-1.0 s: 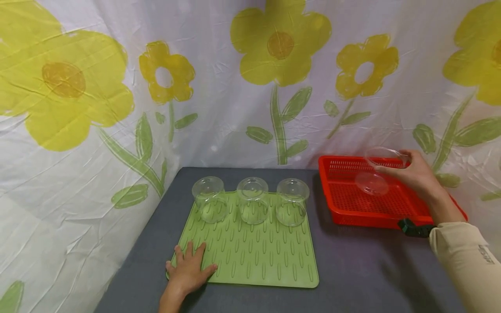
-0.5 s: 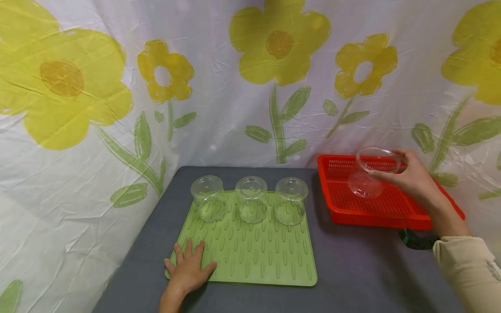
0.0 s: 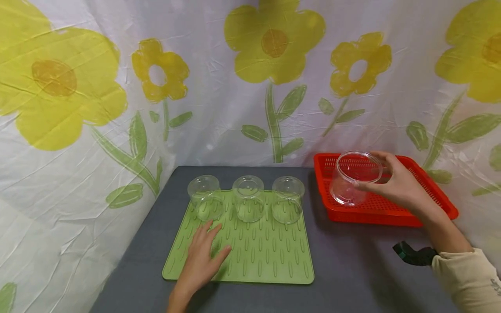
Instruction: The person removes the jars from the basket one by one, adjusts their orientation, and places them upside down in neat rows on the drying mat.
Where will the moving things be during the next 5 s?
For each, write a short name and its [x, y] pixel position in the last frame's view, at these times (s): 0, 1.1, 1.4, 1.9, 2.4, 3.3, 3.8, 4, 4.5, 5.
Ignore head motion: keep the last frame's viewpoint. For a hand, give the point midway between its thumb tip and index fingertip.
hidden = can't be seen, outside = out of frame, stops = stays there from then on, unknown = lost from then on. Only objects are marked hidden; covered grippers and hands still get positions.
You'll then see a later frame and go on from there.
clear plastic jar: [355, 178] [301, 224] [296, 234] [291, 240] [287, 240] [286, 242] [284, 248] stops
left hand: [222, 234] [276, 225] [282, 228] [279, 232] [269, 230] [267, 232] [276, 237] [279, 241] [275, 242] [264, 240]
right hand: [357, 168] [300, 217] [293, 226] [293, 229] [291, 236] [287, 239] [283, 248] [281, 250] [281, 250] [293, 240]

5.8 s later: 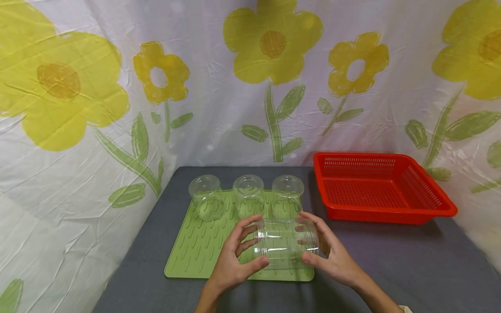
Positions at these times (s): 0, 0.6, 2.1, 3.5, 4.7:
left hand: [258, 235] [265, 240] [276, 248] [240, 241] [213, 258]
right hand: [295, 232] [289, 235] [279, 242] [288, 231] [289, 227]

